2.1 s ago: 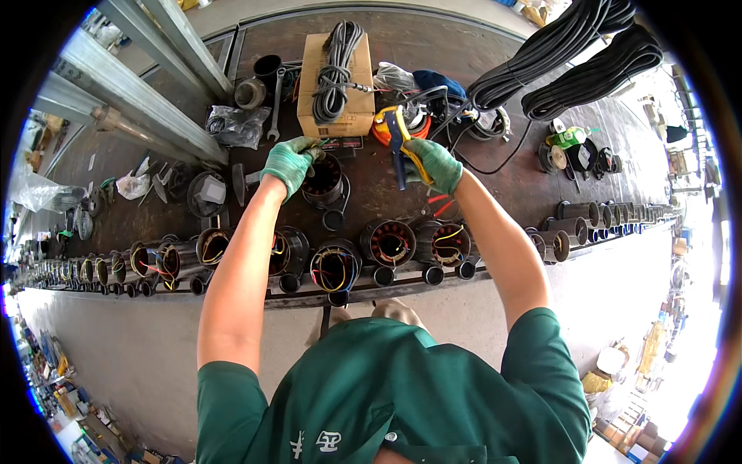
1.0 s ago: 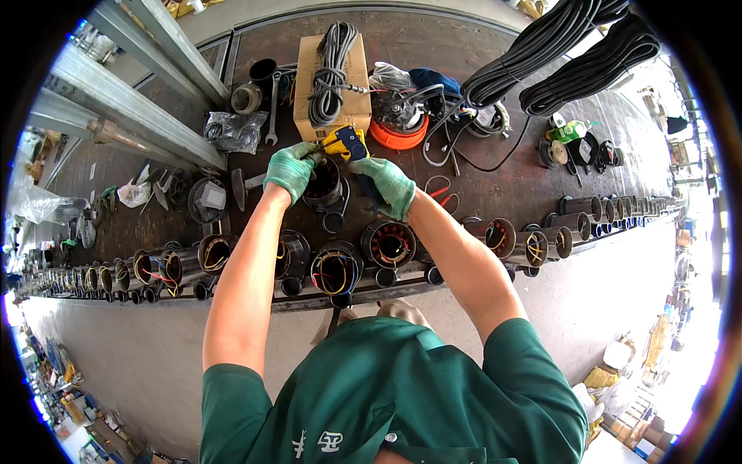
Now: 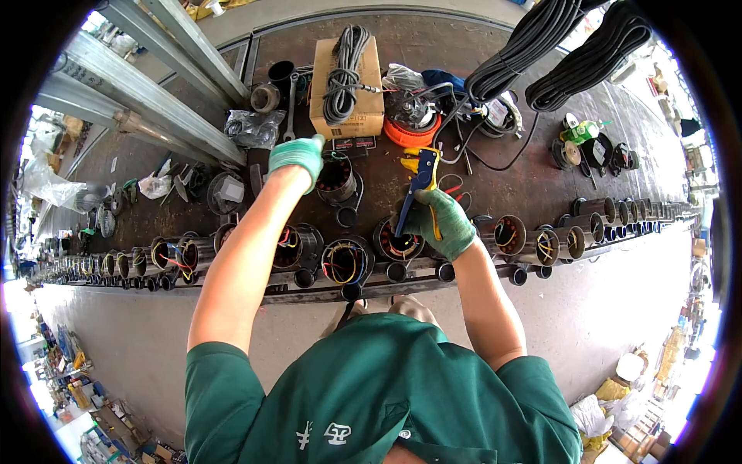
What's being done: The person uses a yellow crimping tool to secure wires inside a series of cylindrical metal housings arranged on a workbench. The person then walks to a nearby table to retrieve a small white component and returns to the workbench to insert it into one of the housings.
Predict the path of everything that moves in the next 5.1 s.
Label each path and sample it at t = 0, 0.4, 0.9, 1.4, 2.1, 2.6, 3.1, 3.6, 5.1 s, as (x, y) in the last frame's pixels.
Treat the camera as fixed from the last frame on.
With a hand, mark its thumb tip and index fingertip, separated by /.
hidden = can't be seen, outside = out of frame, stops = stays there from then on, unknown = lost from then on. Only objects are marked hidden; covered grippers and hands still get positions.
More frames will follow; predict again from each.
yellow and blue wire stripping tool: (423, 177) (442, 191) (435, 187) (432, 181) (370, 162) (370, 159) (419, 175) (418, 182) (431, 185)
left hand: (318, 159)/(313, 147) (338, 156)/(338, 156) (346, 160)/(352, 151) (347, 169)/(351, 158) (339, 154)/(339, 149) stops
right hand: (418, 192)/(408, 191) (442, 202)/(431, 198) (436, 200)/(423, 195) (428, 199)/(418, 198) (365, 179)/(359, 178) (366, 177)/(361, 178) (418, 189)/(402, 186) (415, 194)/(402, 198) (427, 202)/(415, 199)

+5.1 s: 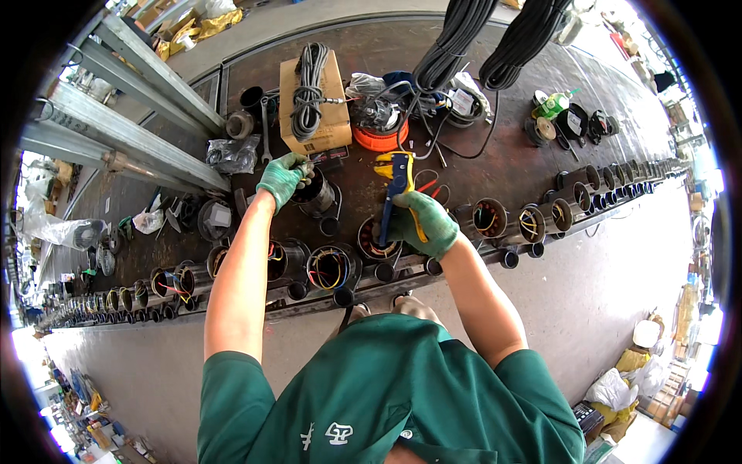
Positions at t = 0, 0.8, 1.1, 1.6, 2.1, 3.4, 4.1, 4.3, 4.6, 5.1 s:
yellow and blue wire stripping tool: (399, 181) (462, 242) (461, 243) (450, 235) (431, 230) (520, 236) (543, 243) (544, 240) (545, 240) (537, 231)
left hand: (309, 164)/(310, 161) (380, 241)/(378, 231) (386, 236)/(388, 235) (417, 300)/(417, 279) (385, 305)/(390, 284) (431, 238)/(424, 215) (434, 208)/(443, 188) (463, 219)/(474, 210) (458, 218)/(465, 209) (454, 192)/(456, 189)
right hand: (398, 198)/(387, 197) (454, 263)/(447, 255) (457, 260)/(446, 252) (445, 255)/(435, 247) (410, 259)/(410, 250) (512, 257)/(503, 250) (532, 256)/(526, 249) (534, 255)/(526, 244) (535, 254)/(527, 247) (530, 249)/(521, 242)

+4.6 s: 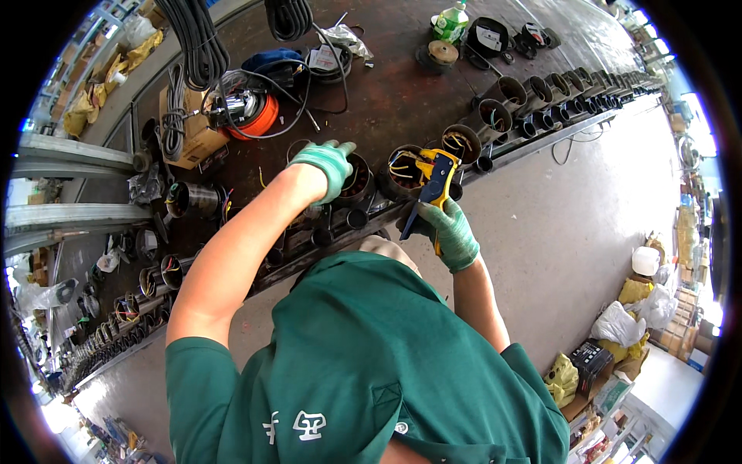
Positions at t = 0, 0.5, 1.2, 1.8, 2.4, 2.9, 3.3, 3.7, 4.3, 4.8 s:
yellow and blue wire stripping tool: (436, 182) (423, 173) (397, 178) (373, 161) (363, 154) (384, 128) (376, 127) (320, 125) (382, 88) (366, 160)
left hand: (326, 184)/(340, 170) (323, 156)/(327, 152) (340, 155)/(336, 152) (336, 152)/(333, 148) (327, 156)/(326, 152) stops
right hand: (422, 203)/(414, 196) (413, 199)/(406, 191) (394, 210)/(382, 195) (373, 178)/(360, 178) (365, 171)/(353, 175) (387, 135)/(369, 142) (361, 157)/(365, 144) (336, 148)/(335, 133) (378, 116)/(374, 107) (373, 178)/(355, 180)

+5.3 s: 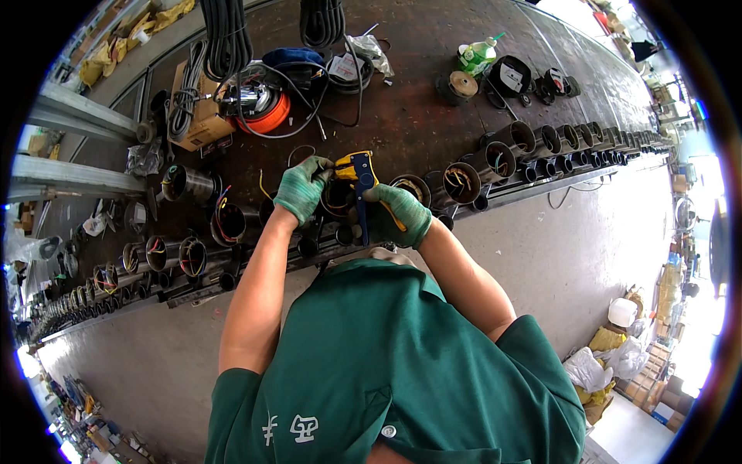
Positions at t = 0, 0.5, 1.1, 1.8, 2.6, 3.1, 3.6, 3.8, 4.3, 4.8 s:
yellow and blue wire stripping tool: (364, 181) (382, 168) (364, 176) (389, 148) (363, 172) (364, 169) (398, 147) (395, 143) (330, 146) (383, 90)
right hand: (367, 193)/(352, 201) (374, 174)/(361, 184) (365, 184)/(352, 197) (378, 170)/(372, 166) (360, 189)/(359, 194) (359, 187)/(362, 194) (388, 159)/(378, 162) (378, 169)/(377, 158) (342, 169)/(338, 148) (389, 114)/(389, 95)

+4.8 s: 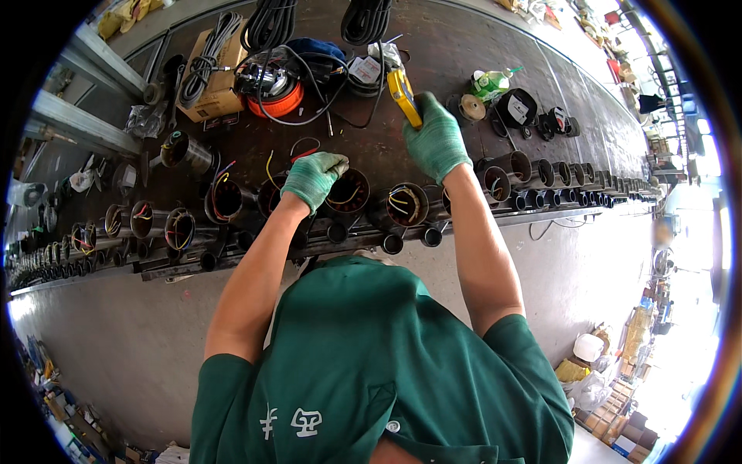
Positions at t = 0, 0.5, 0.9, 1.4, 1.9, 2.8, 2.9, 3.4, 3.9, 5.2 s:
yellow and blue wire stripping tool: (405, 99) (341, 141) (342, 136) (381, 171) (372, 169) (404, 144) (412, 146) (414, 166) (407, 169) (358, 150)
left hand: (342, 168)/(342, 159) (341, 173)/(344, 160) (338, 170)/(341, 161) (339, 169)/(337, 160) (337, 175)/(337, 161) (337, 165)/(340, 160) (333, 172)/(340, 166) (343, 202)/(344, 198) (335, 195)/(334, 188) (328, 182)/(324, 179)
right hand: (405, 121)/(408, 104) (346, 159)/(350, 140) (345, 155)/(349, 140) (378, 179)/(368, 176) (371, 178)/(362, 177) (394, 162)/(395, 139) (402, 164)/(402, 143) (404, 182)/(402, 161) (400, 188)/(398, 162) (358, 159)/(349, 147)

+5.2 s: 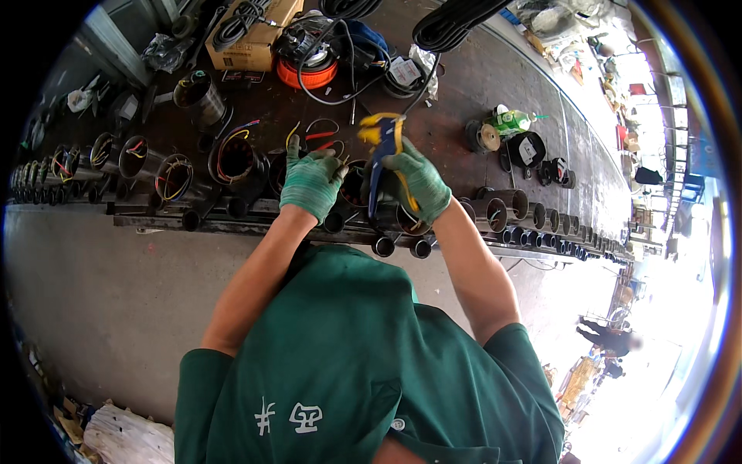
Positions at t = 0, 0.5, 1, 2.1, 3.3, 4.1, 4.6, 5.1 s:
yellow and blue wire stripping tool: (387, 148) (429, 157) (429, 185) (392, 174) (459, 202) (466, 202) (483, 233) (440, 215)
left hand: (341, 169)/(338, 165) (340, 170)/(341, 154) (357, 174)/(361, 167) (350, 168)/(352, 158) (435, 185)/(443, 171) (416, 179)/(424, 167) (386, 199)/(390, 188) (402, 188)/(404, 179)
right hand: (386, 157)/(378, 142) (420, 173)/(420, 150) (421, 200)/(419, 174) (394, 180)/(382, 166) (452, 229)/(456, 180) (460, 225)/(465, 187) (480, 244)/(477, 219) (441, 229)/(433, 200)

